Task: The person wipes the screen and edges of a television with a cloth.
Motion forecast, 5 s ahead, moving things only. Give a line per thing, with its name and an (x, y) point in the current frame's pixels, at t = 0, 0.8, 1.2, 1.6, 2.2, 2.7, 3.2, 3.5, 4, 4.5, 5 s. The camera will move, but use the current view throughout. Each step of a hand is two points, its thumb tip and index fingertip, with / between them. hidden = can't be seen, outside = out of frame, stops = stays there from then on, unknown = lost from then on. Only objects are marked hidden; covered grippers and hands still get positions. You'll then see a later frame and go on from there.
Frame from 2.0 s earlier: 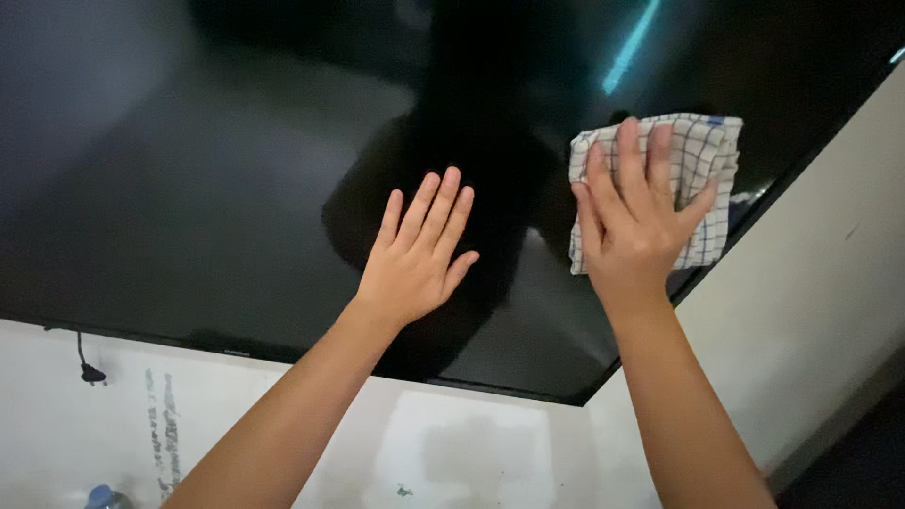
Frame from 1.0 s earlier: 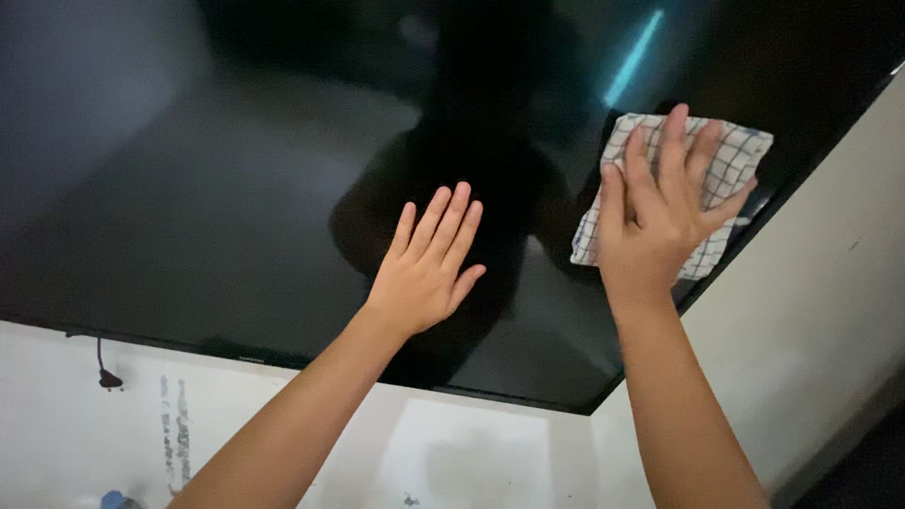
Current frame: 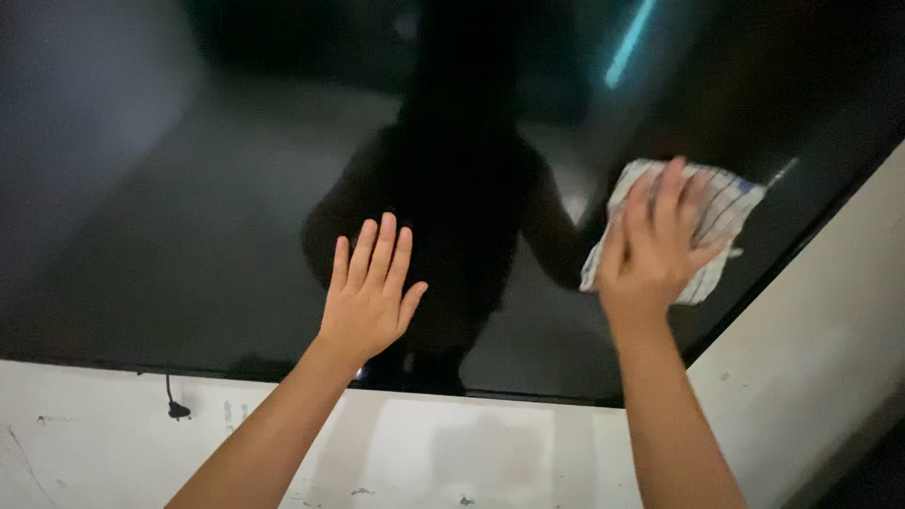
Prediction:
white checkered cloth: (672, 229) (592, 286) (622, 232) (569, 319) (633, 197) (561, 325) (605, 226) (577, 253) (539, 304) (537, 275) (553, 277)
left hand: (423, 283)/(406, 230) (432, 291)/(417, 240) (434, 293)/(420, 242) (432, 293)/(418, 243) (434, 294)/(420, 245) (414, 296)/(390, 241) (419, 294)/(397, 239) (420, 295)/(400, 240) (423, 295)/(402, 242) (424, 297)/(406, 245) (408, 291)/(390, 234)
right hand: (618, 215)/(635, 181) (543, 273)/(550, 250) (566, 219)/(578, 190) (525, 305)/(532, 286) (576, 180)/(588, 147) (517, 310)/(520, 292) (549, 216)/(558, 184) (526, 247)/(538, 214) (492, 292)/(498, 269) (489, 265)/(495, 239) (509, 261)/(516, 234)

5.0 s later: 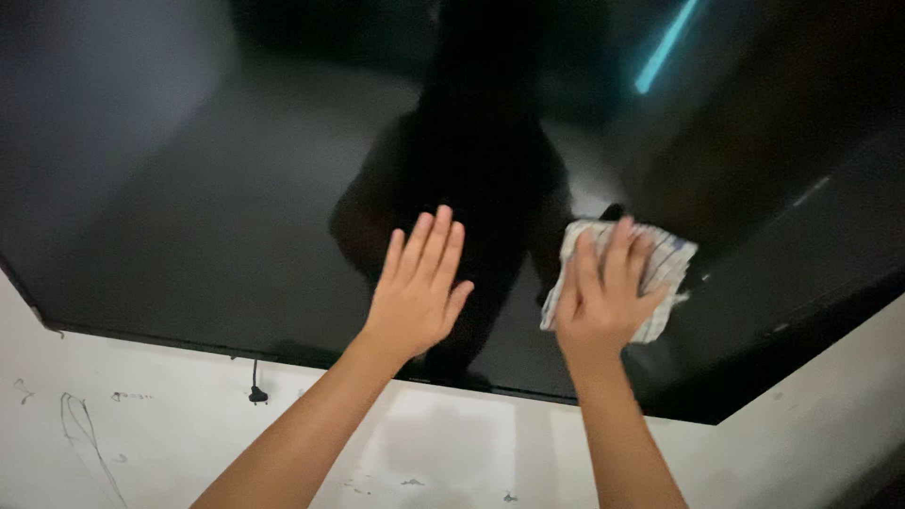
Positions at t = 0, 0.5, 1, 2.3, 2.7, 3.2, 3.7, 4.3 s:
white checkered cloth: (619, 279) (625, 304) (644, 283) (655, 273) (659, 251) (600, 263) (574, 282) (596, 226)
left hand: (469, 282)/(457, 225) (453, 266)/(438, 210) (456, 269)/(442, 215) stops
right hand: (573, 259)/(584, 232) (585, 282)/(596, 258) (605, 260)/(617, 236) (610, 251)/(619, 222) (603, 236)/(614, 203) (550, 248)/(550, 219) (528, 264)/(529, 236) (540, 207)/(545, 175)

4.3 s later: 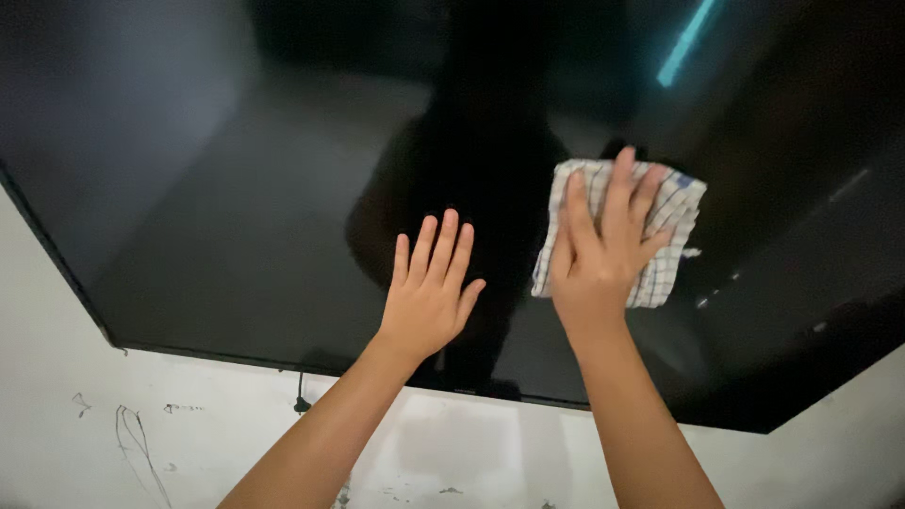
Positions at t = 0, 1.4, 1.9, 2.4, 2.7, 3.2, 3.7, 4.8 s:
white checkered cloth: (619, 232) (604, 234) (580, 272) (569, 284) (606, 252) (593, 273) (594, 265) (574, 249)
left hand: (481, 282)/(467, 227) (480, 281)/(469, 228) (478, 282)/(468, 230) (459, 282)/(440, 221) (447, 272)/(428, 215) stops
right hand: (561, 214)/(565, 183) (550, 219)/(546, 189) (532, 256)/(528, 229) (523, 270)/(520, 243) (555, 241)/(553, 210) (543, 259)/(537, 232) (544, 254)/(538, 226) (521, 244)/(512, 216)

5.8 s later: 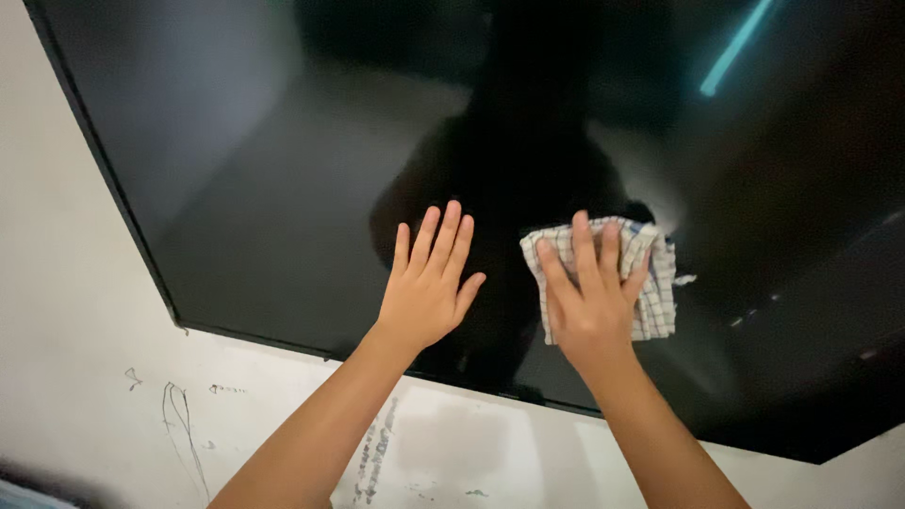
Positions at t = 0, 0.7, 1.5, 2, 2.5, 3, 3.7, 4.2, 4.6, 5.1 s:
white checkered cloth: (601, 279) (580, 282) (553, 323) (530, 383) (571, 366) (625, 371) (761, 360) (569, 307) (720, 340) (604, 330)
left hand: (482, 275)/(468, 218) (474, 275)/(467, 219) (455, 289)/(467, 225) (456, 294)/(465, 229) (487, 339)/(481, 288) (499, 346)/(478, 302) (516, 359)/(489, 311) (504, 353)/(488, 303) (508, 350)/(486, 304) (499, 347)/(482, 305)
right hand: (545, 276)/(538, 248) (525, 277)/(517, 251) (504, 311)/(509, 284) (479, 379)/(490, 350) (527, 355)/(537, 330) (584, 352)/(616, 327) (730, 355)/(756, 337) (523, 309)/(534, 279) (673, 336)/(699, 310) (561, 329)/(564, 303)

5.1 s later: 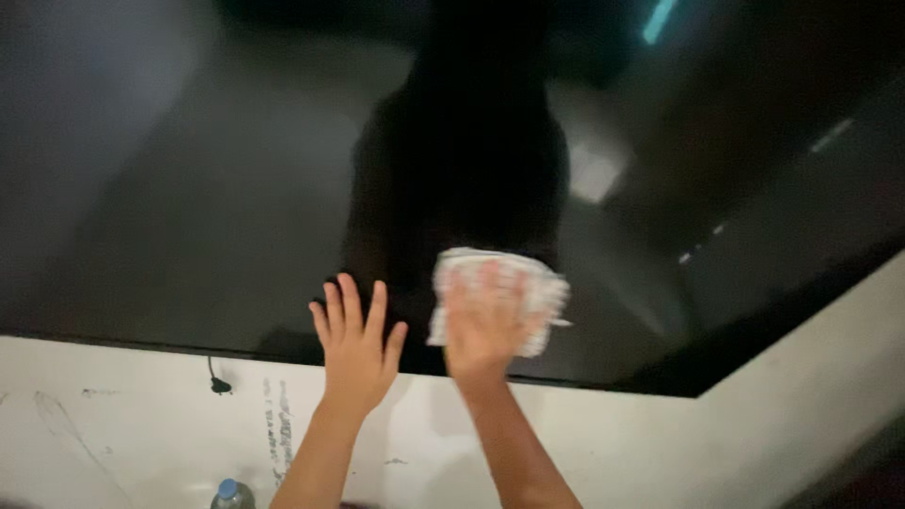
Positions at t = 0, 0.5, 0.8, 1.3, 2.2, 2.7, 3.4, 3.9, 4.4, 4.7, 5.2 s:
white checkered cloth: (498, 301) (592, 349) (615, 355) (460, 362) (587, 379) (457, 364) (463, 362) (514, 377) (439, 358) (500, 368) (533, 379)
left hand: (401, 326)/(379, 284) (393, 330)/(373, 289) (392, 331)/(372, 290) (386, 333)/(366, 293) (368, 337)/(362, 298) (334, 377)/(322, 332) (354, 386)/(345, 336) (374, 392)/(364, 341) (384, 390)/(360, 341) (412, 377)/(385, 333) (471, 386)/(462, 343)
right hand: (458, 303)/(456, 277) (552, 344)/(569, 322) (575, 346)/(598, 327) (428, 377)/(416, 354) (545, 378)/(557, 357) (422, 376)/(417, 352) (439, 374)/(425, 351) (479, 382)/(479, 362) (412, 379)/(398, 352) (470, 385)/(460, 359) (504, 389)/(492, 369)

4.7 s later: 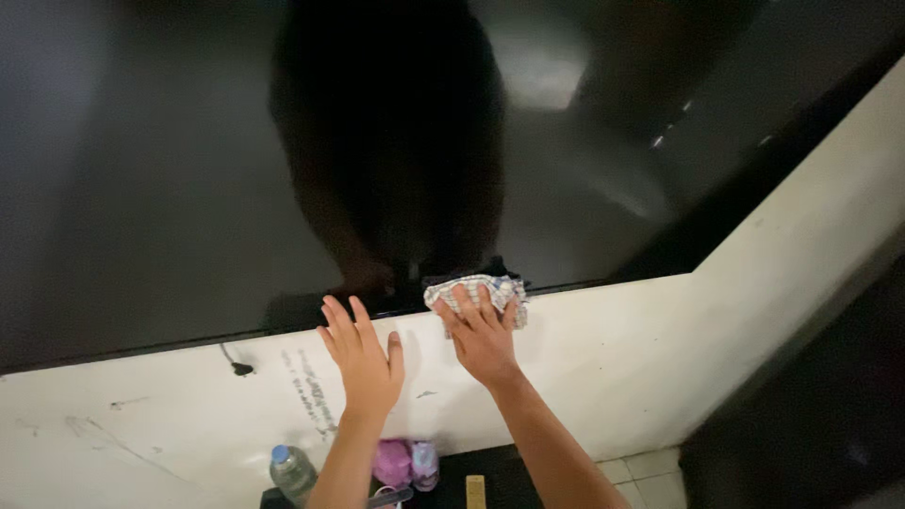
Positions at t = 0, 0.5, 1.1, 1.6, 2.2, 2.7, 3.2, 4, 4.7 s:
white checkered cloth: (478, 303) (512, 305) (556, 306) (574, 270) (571, 272) (591, 226) (607, 199) (635, 120) (536, 267)
left hand: (393, 334)/(353, 299) (452, 328)/(434, 290) (446, 318)/(437, 287) stops
right hand: (453, 326)/(437, 304) (487, 321)/(470, 306) (521, 321)/(515, 302) (531, 280)/(529, 256) (526, 287)/(534, 258) (539, 242)/(548, 207) (548, 219)/(566, 174) (559, 156)/(581, 88) (487, 280)/(487, 254)

